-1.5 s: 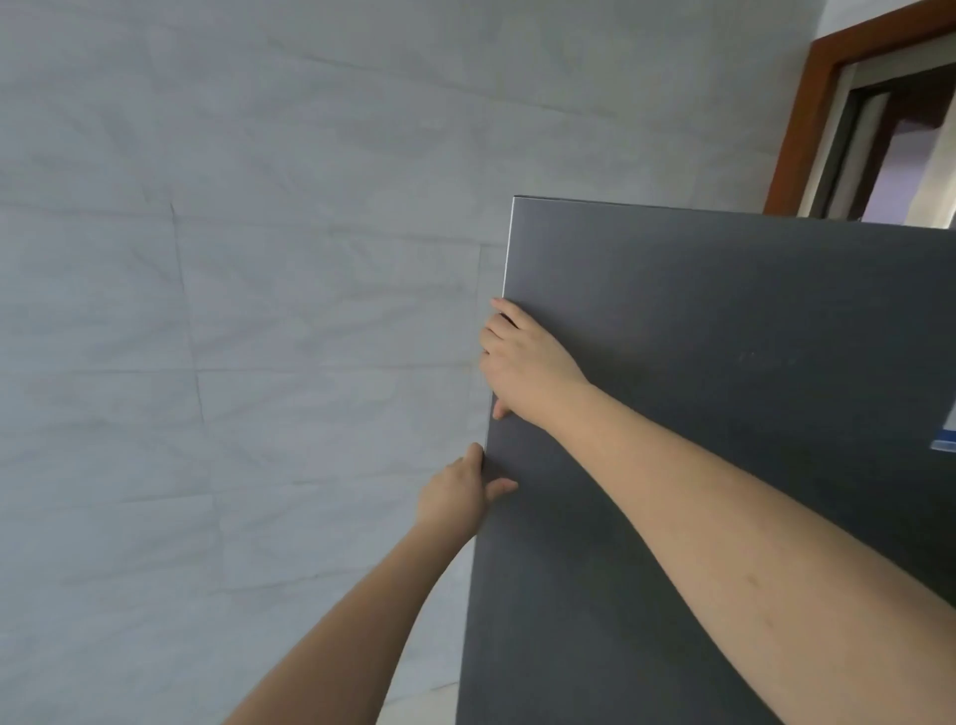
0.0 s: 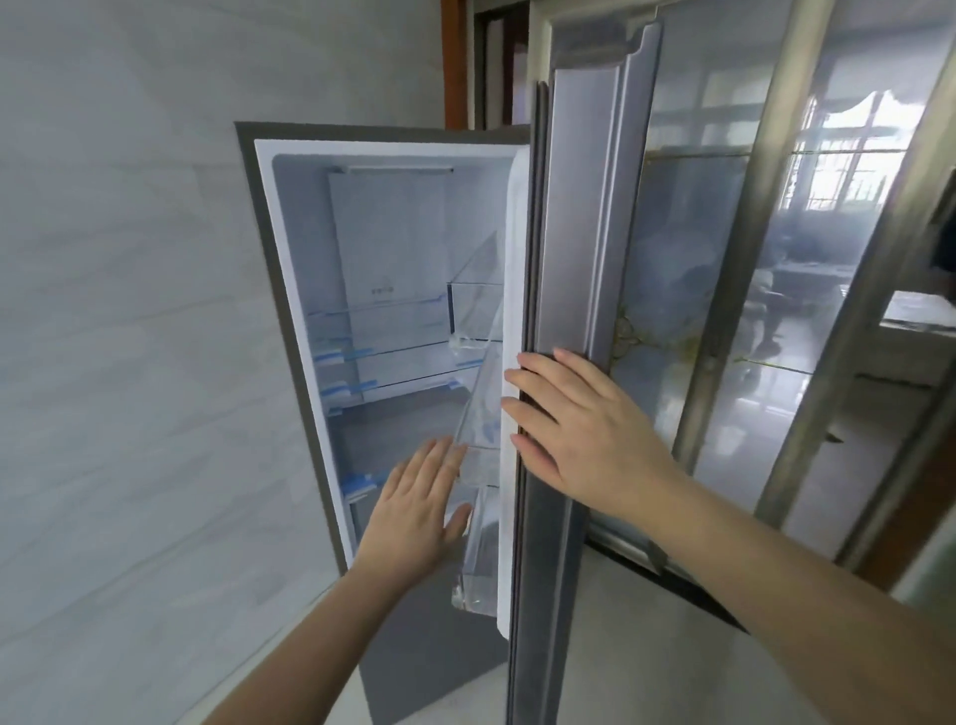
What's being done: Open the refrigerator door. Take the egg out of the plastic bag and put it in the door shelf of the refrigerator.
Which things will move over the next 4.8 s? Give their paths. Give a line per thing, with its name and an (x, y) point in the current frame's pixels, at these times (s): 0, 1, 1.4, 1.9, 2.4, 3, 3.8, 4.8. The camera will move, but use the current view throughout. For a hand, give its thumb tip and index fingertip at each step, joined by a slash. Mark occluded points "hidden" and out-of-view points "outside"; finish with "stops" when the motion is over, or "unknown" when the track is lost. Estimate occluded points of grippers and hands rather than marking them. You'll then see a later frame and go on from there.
grey refrigerator door: (556, 404) (710, 359) (698, 337) (656, 331) (656, 331) (656, 331) (656, 331) hidden
left hand: (469, 500)/(459, 447) (645, 474)/(645, 432) (631, 439)/(633, 403) (630, 409)/(642, 374) (638, 404)/(646, 361) (682, 474)/(686, 425) outside unknown
right hand: (519, 428)/(515, 398) (689, 463)/(694, 423) (709, 457)/(729, 419) (714, 445)/(752, 411) (725, 438)/(762, 396) (760, 504)/(808, 481) outside unknown

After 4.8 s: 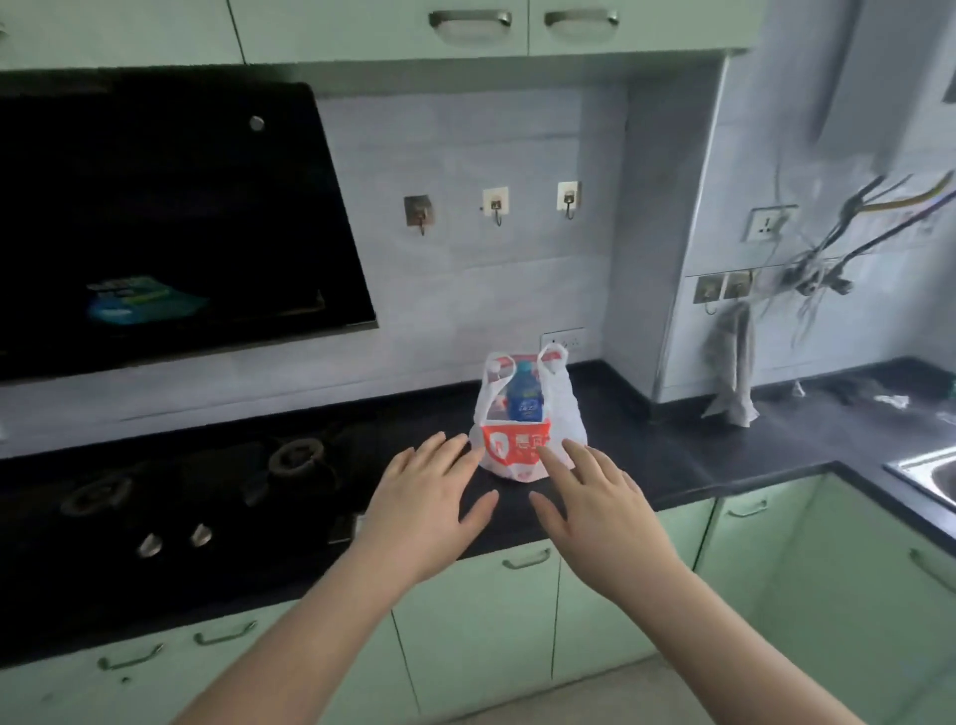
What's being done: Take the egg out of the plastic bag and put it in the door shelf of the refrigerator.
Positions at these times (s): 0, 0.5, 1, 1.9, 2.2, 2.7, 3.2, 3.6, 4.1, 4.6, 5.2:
white and red plastic bag: (526, 423) (526, 423) (526, 423) (528, 405) (524, 411) (523, 424) (517, 413) (520, 410) (525, 401) stops
light brown egg: hidden hidden hidden hidden hidden (501, 428) hidden hidden hidden (503, 444) (511, 410)
left hand: (495, 487)/(483, 431) (501, 415)/(502, 383) (529, 399)/(528, 379) (528, 414)/(525, 412) (518, 420)/(513, 424) (500, 434)/(492, 431) (511, 429)/(509, 430) (502, 455)/(507, 441) (498, 459)/(506, 446) (505, 463)/(506, 443) (517, 417)/(515, 401)
right hand: (532, 492)/(542, 445) (519, 420)/(531, 405) (547, 397)/(556, 382) (523, 389)/(517, 381) (523, 402)/(516, 400) (556, 436)/(555, 433) (536, 429)/(530, 427) (538, 442)/(531, 427) (534, 455)/(533, 444) (542, 456)/(539, 445) (539, 416)/(537, 402)

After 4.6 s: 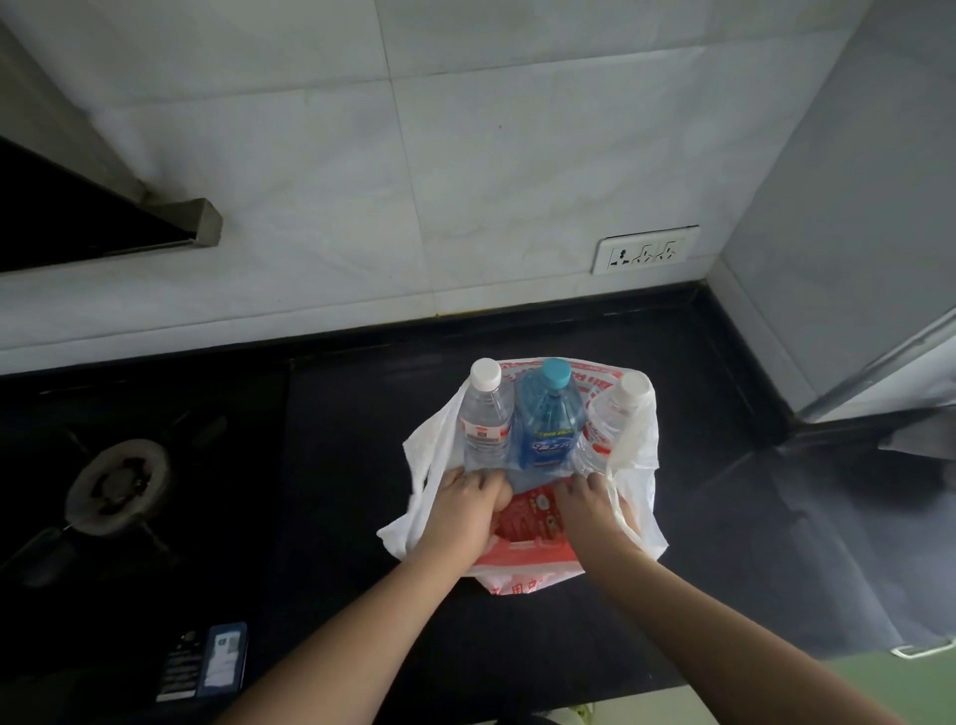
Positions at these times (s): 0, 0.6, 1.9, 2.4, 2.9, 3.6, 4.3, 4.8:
light brown egg: (493, 493) (511, 496) outside hidden hidden hidden hidden hidden
light brown egg: hidden (590, 501) (465, 677) outside hidden hidden hidden hidden
left hand: (493, 541)/(498, 494) (521, 523)/(522, 474) outside unknown
right hand: (563, 518)/(562, 483) (572, 522)/(572, 478) (477, 661)/(435, 649) outside unknown

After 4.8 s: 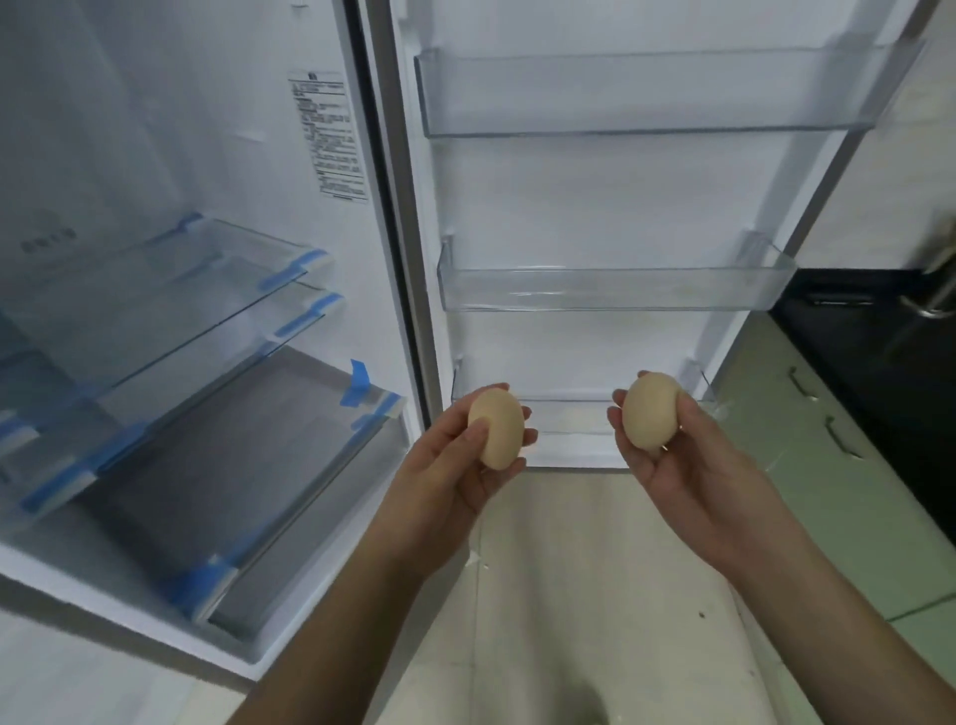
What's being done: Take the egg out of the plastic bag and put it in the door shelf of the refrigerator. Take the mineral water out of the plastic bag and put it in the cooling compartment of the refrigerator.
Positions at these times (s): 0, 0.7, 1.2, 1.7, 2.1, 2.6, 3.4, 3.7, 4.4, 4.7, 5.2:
light brown egg: (496, 428) (547, 217) (544, 261) (542, 274) (544, 277) (542, 275) (542, 275) (542, 275) hidden hidden hidden
light brown egg: (651, 411) (659, 212) (592, 259) (587, 269) (585, 273) (583, 270) (583, 270) (583, 270) hidden hidden hidden
left hand: (484, 424)/(510, 397) (560, 221)/(555, 187) (561, 262)/(557, 239) (557, 268)/(547, 263) (551, 233)/(547, 229) (550, 229)/(541, 228) (649, 312)/(648, 300) (883, 409)/(867, 382) unknown
right hand: (675, 397)/(634, 383) (660, 201)/(650, 190) (571, 259)/(582, 252) (560, 262)/(585, 261) (581, 235)/(588, 240) (600, 231)/(596, 247) (711, 335)/(731, 324) outside unknown

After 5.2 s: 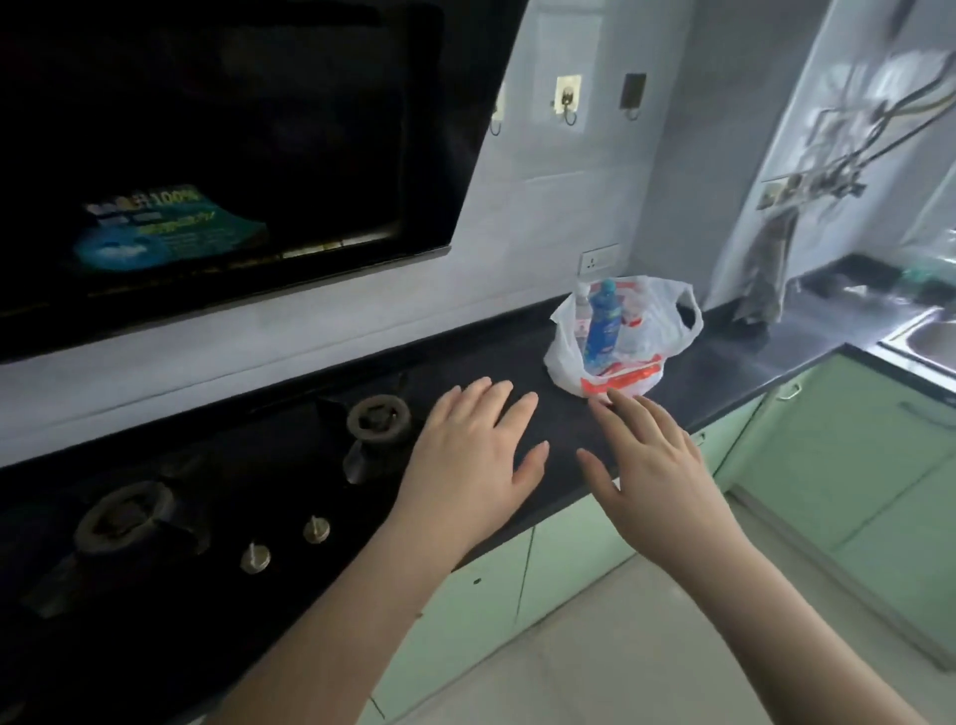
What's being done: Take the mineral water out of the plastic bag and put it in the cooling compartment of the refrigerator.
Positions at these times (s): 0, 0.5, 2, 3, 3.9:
white and red plastic bag: (620, 341) (620, 341) (620, 341) (620, 342) (609, 372)
left hand: (540, 441)/(523, 396) (664, 370)/(645, 346) (612, 320)/(596, 287) (581, 328)/(563, 302) (580, 376)/(558, 359)
right hand: (580, 452)/(594, 402) (697, 382)/(704, 343) (650, 302)/(660, 269) (651, 307)/(648, 286) (650, 363)/(645, 343)

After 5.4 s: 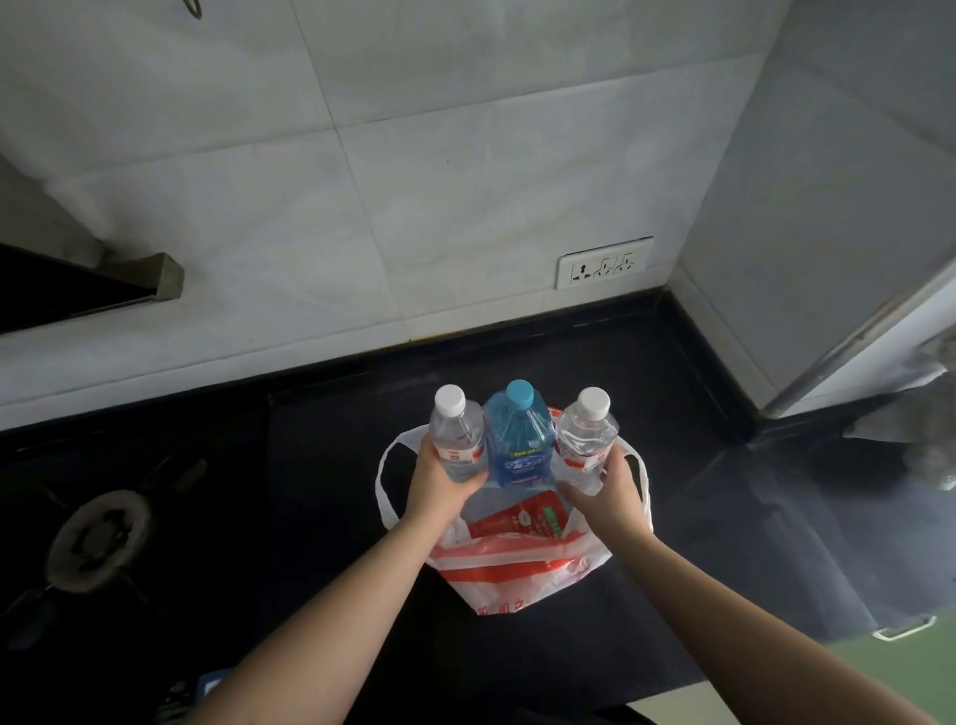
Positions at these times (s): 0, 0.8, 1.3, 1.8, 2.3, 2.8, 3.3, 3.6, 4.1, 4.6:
clear water bottle with red and white label: (459, 442) (431, 434) (338, 465) (207, 545) (98, 678) outside hidden hidden hidden hidden
clear water bottle with red and white label: (583, 442) (591, 440) (606, 439) (530, 509) (448, 565) outside hidden hidden hidden hidden
left hand: (492, 474)/(454, 431) (473, 474)/(451, 442) (380, 495)/(397, 443) (254, 606)/(370, 497) (240, 696)/(250, 588) outside unknown
right hand: (554, 470)/(582, 438) (562, 473)/(595, 444) (561, 483)/(575, 449) (520, 594)/(499, 488) outside/(431, 545) outside outside unknown

